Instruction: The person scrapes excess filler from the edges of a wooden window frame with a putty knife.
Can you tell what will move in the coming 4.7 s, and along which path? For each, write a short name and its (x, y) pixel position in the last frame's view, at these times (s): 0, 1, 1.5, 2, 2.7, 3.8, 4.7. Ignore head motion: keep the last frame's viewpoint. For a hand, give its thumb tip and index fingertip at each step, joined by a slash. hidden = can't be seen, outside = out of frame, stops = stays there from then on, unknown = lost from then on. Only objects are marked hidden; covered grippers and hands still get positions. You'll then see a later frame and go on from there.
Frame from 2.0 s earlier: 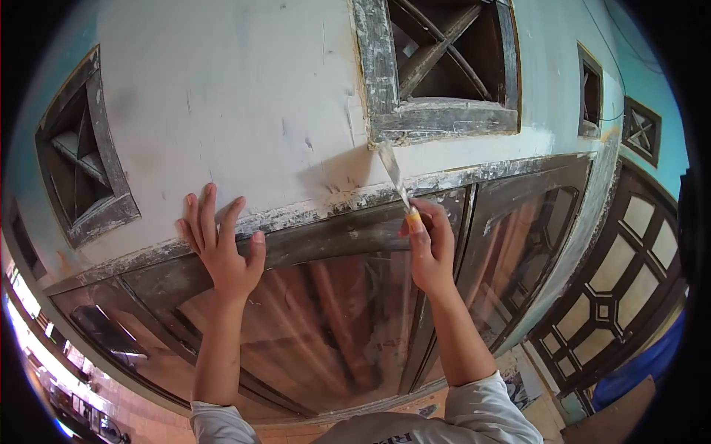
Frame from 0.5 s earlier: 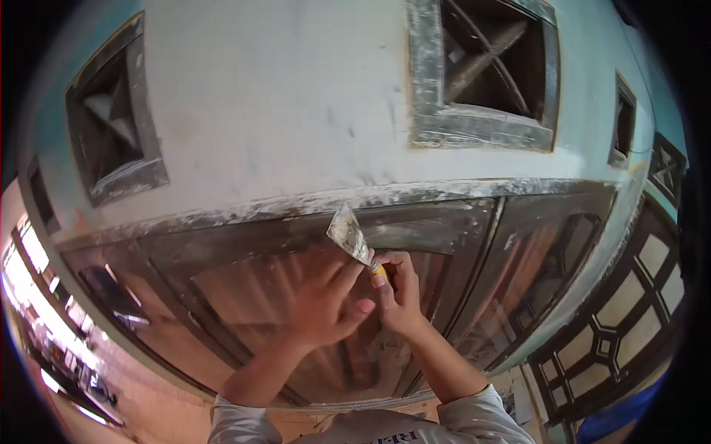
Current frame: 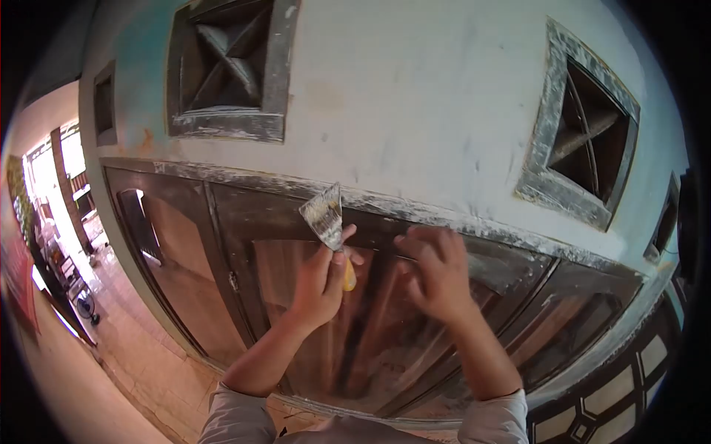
putty knife with yellow handle: (336, 245) (233, 219) (193, 191) (185, 181) (188, 186) (198, 189) (210, 176)
left hand: (342, 252)/(350, 228) (233, 232)/(230, 217) (188, 202)/(192, 201) (180, 189)/(184, 191) (182, 192)/(186, 194) (189, 195)/(194, 196) (205, 187)/(210, 188)
right hand: (408, 265)/(403, 238) (427, 130)/(416, 94) (429, 127)/(418, 95) (428, 128)/(417, 95) (432, 128)/(419, 97) stops

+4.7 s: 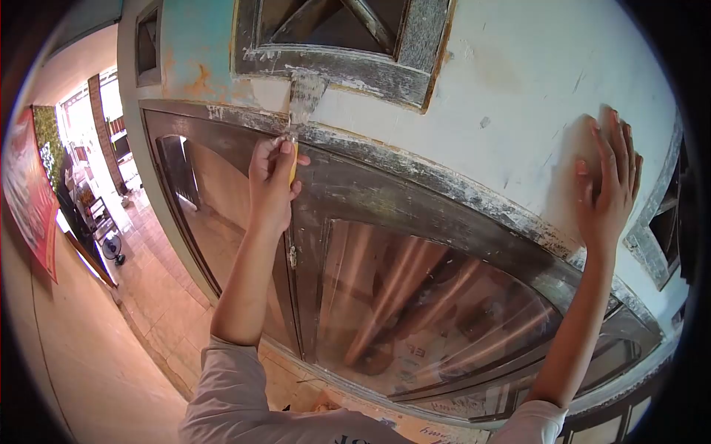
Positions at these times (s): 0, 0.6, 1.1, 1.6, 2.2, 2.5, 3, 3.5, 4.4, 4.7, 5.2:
putty knife with yellow handle: (294, 131) (315, 161) (327, 153) (347, 183) (360, 171) (371, 164) (379, 193) (382, 196) (322, 113) (321, 97) (334, 98)
left hand: (286, 145)/(290, 146) (307, 172)/(309, 173) (322, 166)/(322, 170) (341, 186)/(340, 188) (357, 184)/(356, 185) (367, 178)/(363, 179) (377, 203)/(373, 203) (380, 200)/(375, 199) (305, 131)/(291, 112) (296, 111)/(291, 89) (305, 102)/(315, 84)
right hand: (587, 156)/(592, 123) (588, 158)/(592, 124) (588, 161)/(592, 127) (591, 164)/(595, 130) (590, 165)/(594, 132) (590, 165)/(594, 132) (589, 165)/(594, 134) (588, 165)/(593, 136) (589, 171)/(592, 141) stops

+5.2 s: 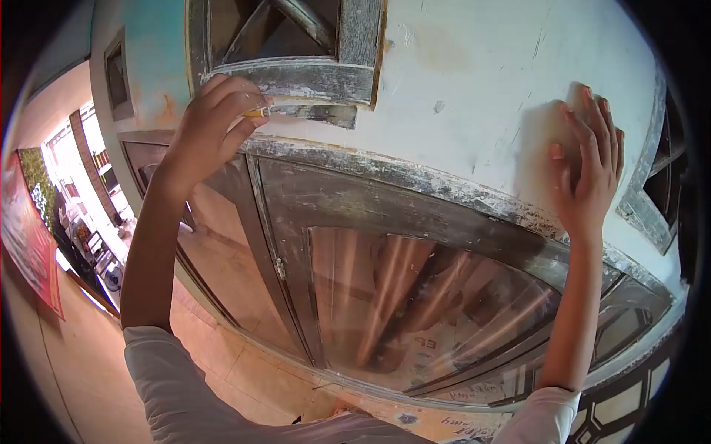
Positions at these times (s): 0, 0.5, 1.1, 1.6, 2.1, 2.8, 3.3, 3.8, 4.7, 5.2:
putty knife with yellow handle: (282, 110) (286, 109) (291, 116) (280, 143) (264, 181) (245, 159) (249, 174) (232, 162) (216, 144) (205, 151)
left hand: (256, 119)/(260, 101) (263, 120)/(267, 101) (267, 125)/(268, 110) (273, 163)/(268, 153) (264, 207)/(264, 189) (247, 186)/(263, 189) (247, 194)/(267, 194) (227, 181)/(250, 184) (215, 169)/(236, 175) (197, 168)/(211, 168)
right hand: (566, 141)/(565, 108) (563, 138)/(565, 104) (562, 140)/(564, 107) (568, 144)/(570, 114) (573, 146)/(570, 115) (490, 134)/(485, 85) (359, 144)/(342, 97) (364, 137)/(348, 98) (363, 138)/(353, 101) (367, 137)/(357, 103)

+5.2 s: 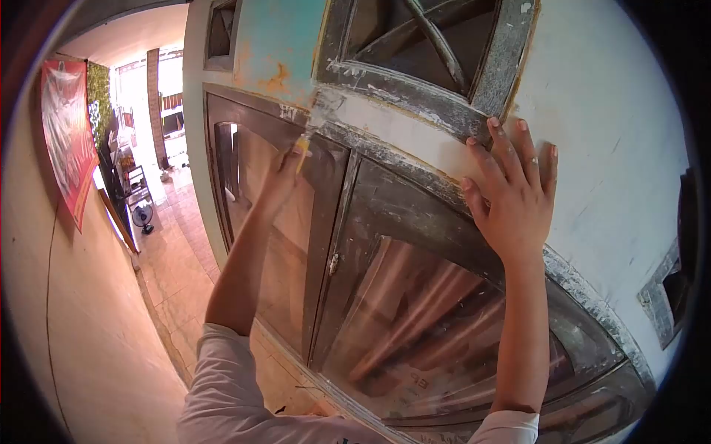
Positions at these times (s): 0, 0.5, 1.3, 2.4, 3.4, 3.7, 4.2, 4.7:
putty knife with yellow handle: (309, 131) (278, 91) (316, 114) (353, 170) (376, 176) (389, 176) (395, 197) (420, 212)
left hand: (297, 143)/(307, 148) (260, 98)/(262, 83) (293, 129)/(301, 111) (346, 181)/(353, 194) (368, 198)/(370, 212) (382, 198)/(381, 211) (389, 212)/(388, 225) (417, 226)/(415, 238)
right hand: (477, 176)/(478, 146) (475, 175)/(479, 147) (474, 175)/(480, 148) (475, 176)/(481, 151) (475, 176)/(482, 154) (476, 175)/(484, 154) (527, 220)/(535, 188) (604, 284)/(628, 268)

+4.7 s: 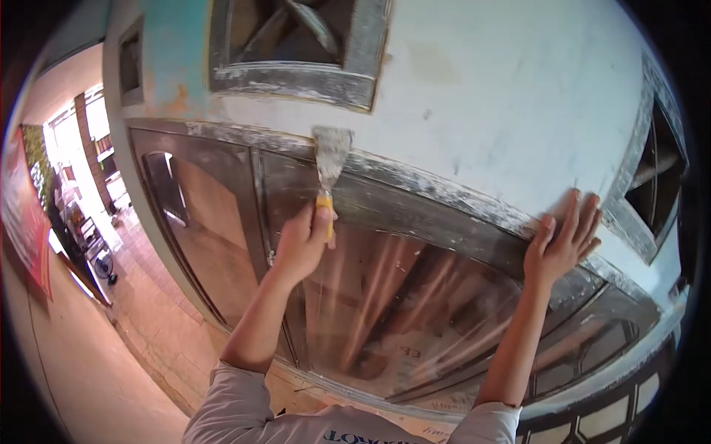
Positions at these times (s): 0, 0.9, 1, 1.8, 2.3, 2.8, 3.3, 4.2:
putty knife with yellow handle: (325, 189) (453, 247) (478, 258) (559, 245) (509, 224) (485, 214) (454, 254) (435, 237)
left hand: (325, 204)/(329, 216) (450, 273)/(438, 274) (471, 282)/(456, 283) (394, 115)/(392, 71) (391, 118)/(393, 74) stops
right hand: (551, 214)/(576, 191) (464, 304)/(485, 267) (458, 311)/(475, 273) (572, 257)/(574, 251) (535, 245)/(538, 240) (509, 238)/(512, 234) (442, 272)/(429, 268) (426, 254)/(420, 260)

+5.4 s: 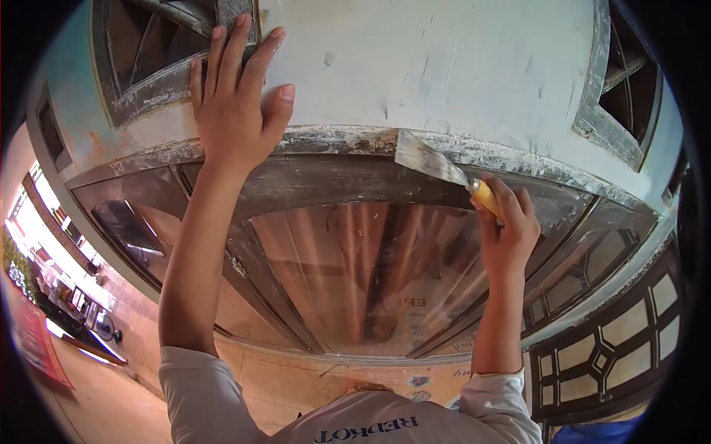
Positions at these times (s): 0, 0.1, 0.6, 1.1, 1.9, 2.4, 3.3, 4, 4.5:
putty knife with yellow handle: (463, 181) (452, 173) (423, 169) (525, 197) (527, 179) (575, 221) (577, 206) (569, 201) (590, 203)
left hand: (286, 82)/(280, 33) (285, 81)/(280, 32) (286, 81)/(278, 32) (301, 89)/(297, 37) (444, 99)/(447, 46) (528, 137)/(546, 88) (540, 133)/(552, 90) stops
right hand: (476, 197)/(487, 174) (468, 193)/(481, 169) (453, 195)/(461, 172) (532, 209)/(544, 196) (540, 207)/(551, 203) (575, 242)/(559, 234) (581, 227)/(560, 226) (574, 223)/(553, 219) (589, 224)/(570, 218)

